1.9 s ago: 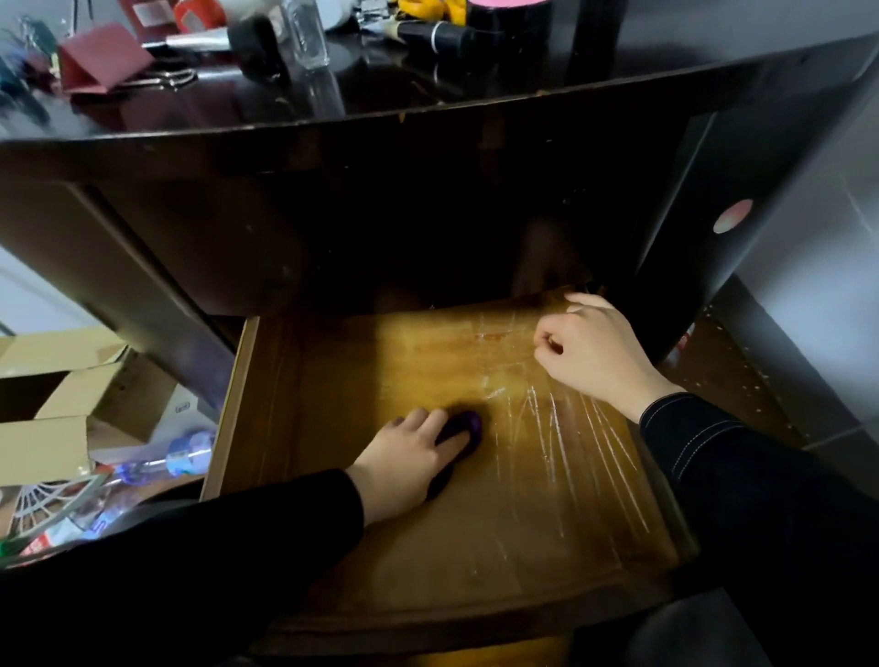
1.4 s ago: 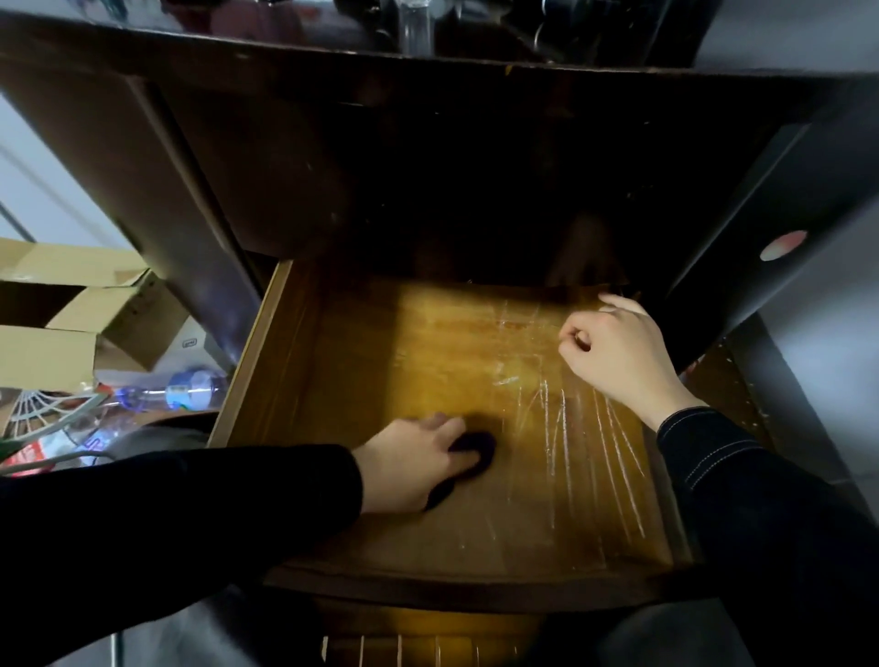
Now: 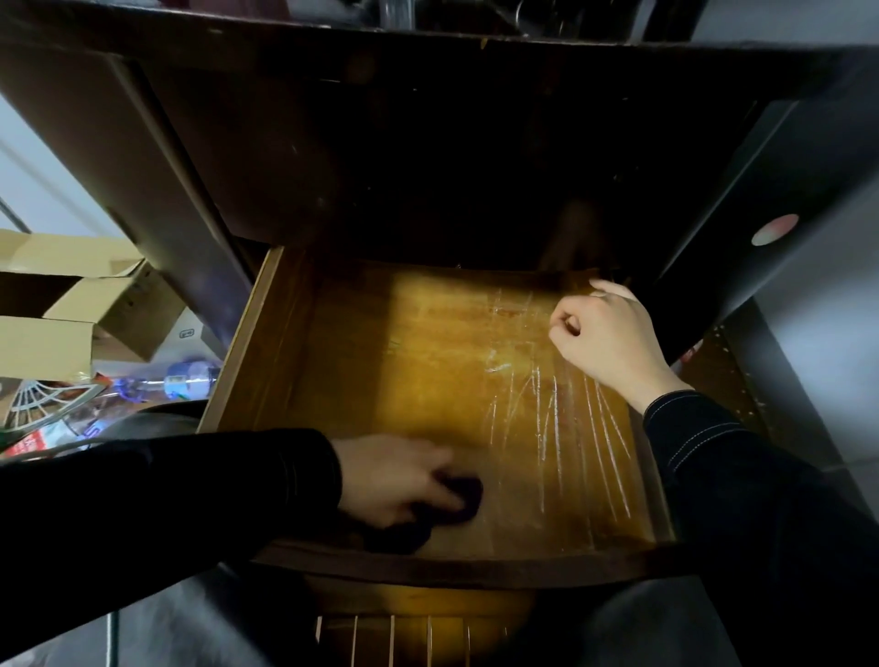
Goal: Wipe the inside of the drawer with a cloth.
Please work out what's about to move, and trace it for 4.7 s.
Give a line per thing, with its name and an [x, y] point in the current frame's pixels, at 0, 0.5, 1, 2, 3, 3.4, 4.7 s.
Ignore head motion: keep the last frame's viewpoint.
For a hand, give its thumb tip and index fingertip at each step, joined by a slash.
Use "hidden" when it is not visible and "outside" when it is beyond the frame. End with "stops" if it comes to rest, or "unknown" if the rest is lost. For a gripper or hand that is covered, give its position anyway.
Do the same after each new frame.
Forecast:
purple cloth: [442, 506] [447, 531] [455, 532] [473, 519] [495, 443] [488, 341] [473, 310]
left hand: [424, 511]/[472, 492] [416, 527]/[469, 525] [420, 530]/[474, 535] [446, 522]/[496, 517] [486, 462]/[512, 438] [484, 350]/[500, 327] [470, 294]/[483, 280]

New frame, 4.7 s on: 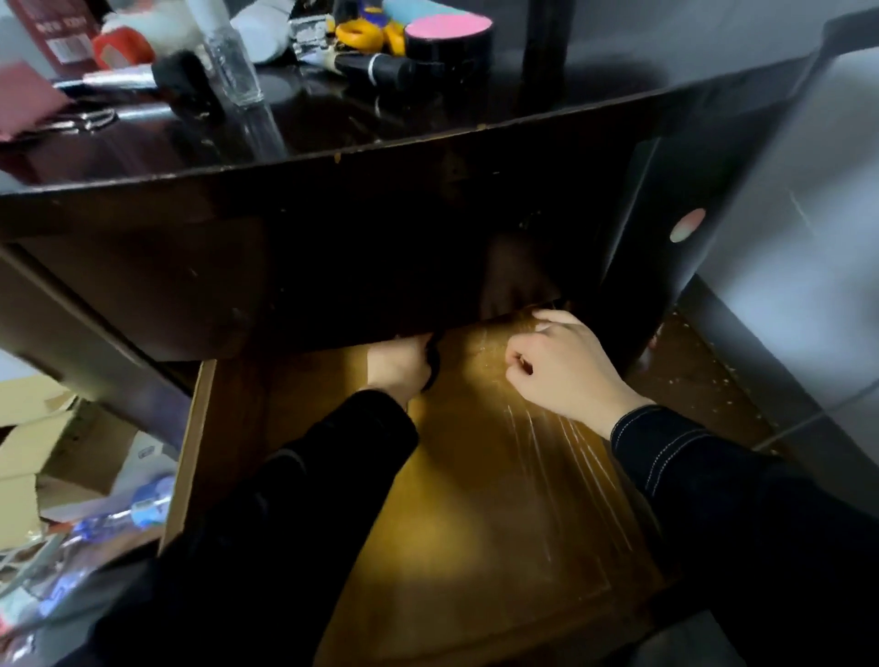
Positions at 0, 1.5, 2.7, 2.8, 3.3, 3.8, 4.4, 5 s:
purple cloth: [431, 362] [467, 374] [465, 357] [478, 348] [472, 356] [487, 412] [514, 387] [502, 346]
left hand: [423, 347]/[433, 330] [461, 390]/[476, 358] [456, 354]/[468, 331] [457, 346]/[471, 329] [465, 362]/[478, 338] [478, 435]/[503, 400] [502, 410]/[529, 379] [493, 357]/[511, 335]
right hand: [511, 354]/[518, 373] [513, 352]/[518, 369] [552, 351]/[543, 325] [550, 351]/[541, 325] [552, 354]/[540, 335] stops

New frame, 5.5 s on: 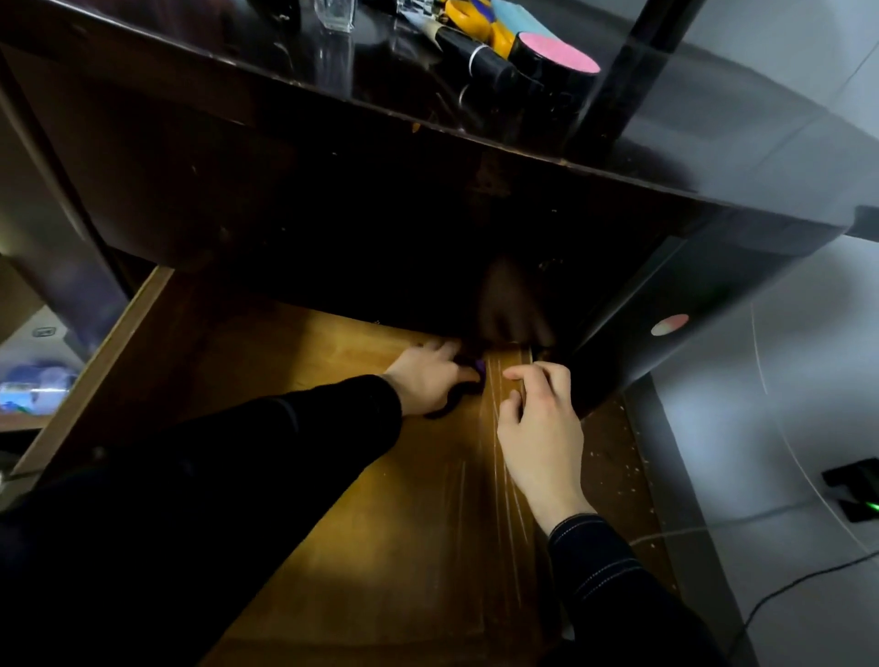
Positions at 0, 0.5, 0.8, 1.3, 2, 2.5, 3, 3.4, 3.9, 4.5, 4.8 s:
purple cloth: [463, 377] [460, 397] [466, 371] [444, 383] [434, 404] [416, 479] [432, 552] [459, 502] [461, 409] [442, 609] [379, 608]
left hand: [459, 381]/[483, 367] [456, 401]/[481, 386] [454, 373]/[476, 358] [437, 392]/[461, 370] [429, 416]/[449, 385] [405, 493]/[436, 465] [409, 558]/[454, 540] [444, 523]/[476, 494] [450, 424]/[478, 399] [416, 609]/[478, 604] [356, 608]/[415, 612]

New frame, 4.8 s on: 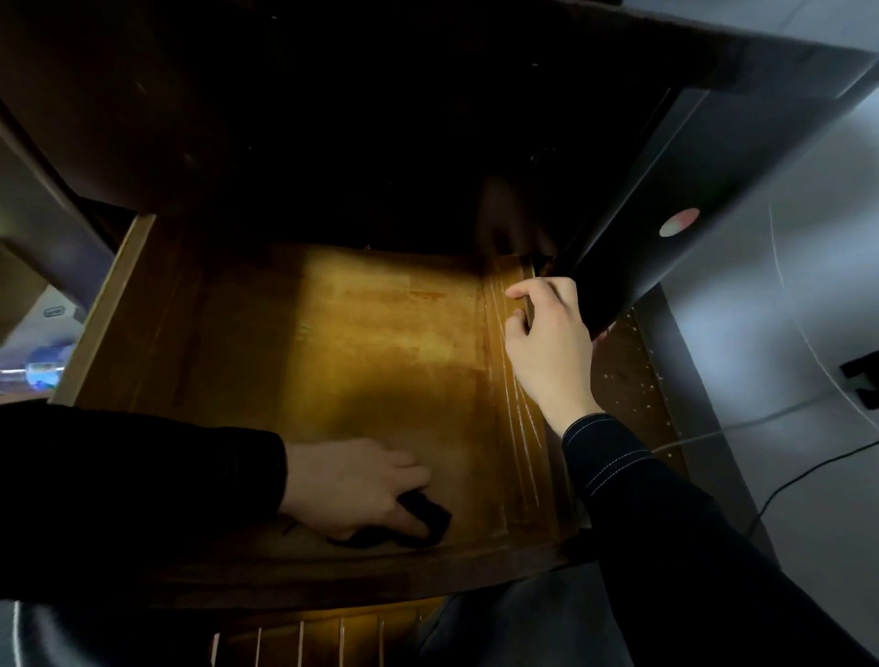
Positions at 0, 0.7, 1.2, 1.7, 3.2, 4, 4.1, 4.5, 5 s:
purple cloth: [409, 520] [473, 423] [455, 296] [476, 490] [265, 353] [210, 403] [205, 415] [223, 424] [184, 469]
left hand: [388, 521]/[443, 521] [452, 430]/[499, 427] [447, 284]/[479, 271] [455, 502]/[499, 485] [231, 361]/[269, 378] [208, 409]/[214, 339] [195, 426]/[207, 349] [71, 329]/[58, 308] [162, 258]/[131, 219]
right hand: [517, 310]/[511, 293] [517, 310]/[511, 292] [518, 311]/[512, 294] [517, 310]/[509, 294] [319, 301]/[302, 294] [200, 372]/[231, 311] [175, 409]/[185, 352] [207, 414]/[205, 391] [161, 482]/[166, 433]

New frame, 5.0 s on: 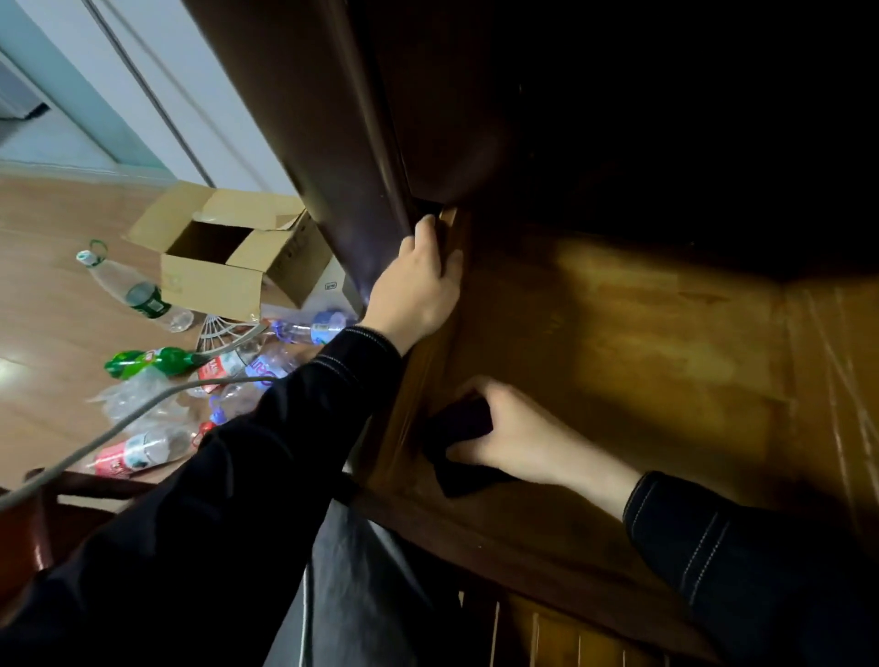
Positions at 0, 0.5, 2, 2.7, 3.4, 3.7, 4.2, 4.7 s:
purple cloth: [461, 441] [429, 477] [429, 475] [448, 479] [458, 486] [453, 490] [460, 496] [467, 494]
left hand: [457, 248]/[433, 213] [451, 240]/[437, 234] stops
right hand: [446, 449]/[448, 405] [420, 489]/[406, 463] [421, 493]/[391, 478] [443, 503]/[410, 490] [446, 511]/[416, 499] [458, 492]/[417, 479] [470, 491]/[424, 485] [466, 506]/[434, 506]

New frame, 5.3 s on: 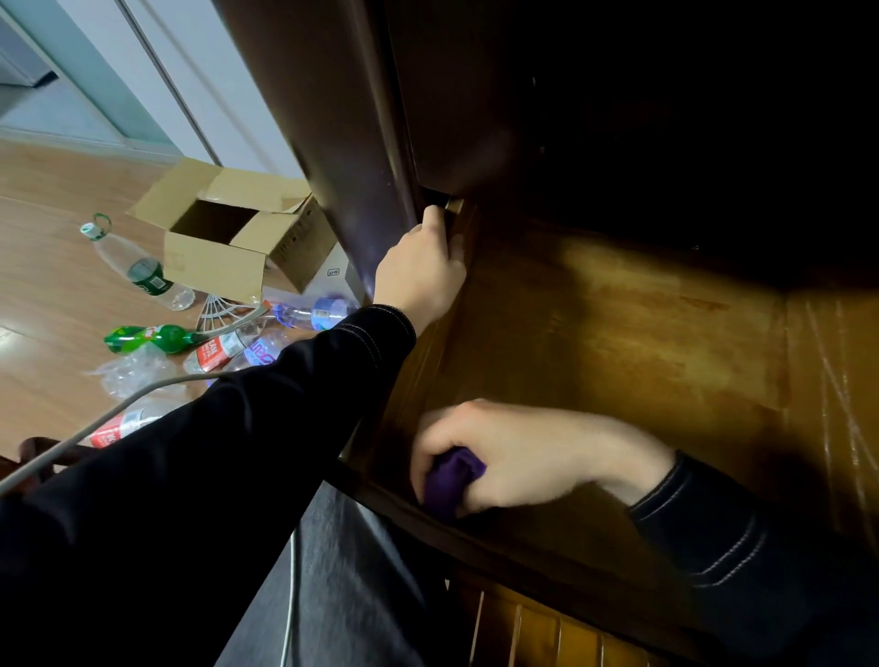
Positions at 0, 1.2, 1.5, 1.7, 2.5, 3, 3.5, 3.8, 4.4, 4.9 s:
purple cloth: [452, 480] [455, 473] [452, 476] [450, 474] [446, 473] [455, 477] [453, 479] [453, 484] [484, 439] [536, 446]
right hand: [449, 505]/[414, 492] [462, 508]/[440, 469] [462, 511]/[438, 466] [457, 511]/[432, 458] [451, 510]/[417, 480] [458, 509]/[428, 479] [468, 509]/[436, 464] [462, 507]/[437, 449] [506, 444]/[463, 408] [542, 450]/[532, 428]

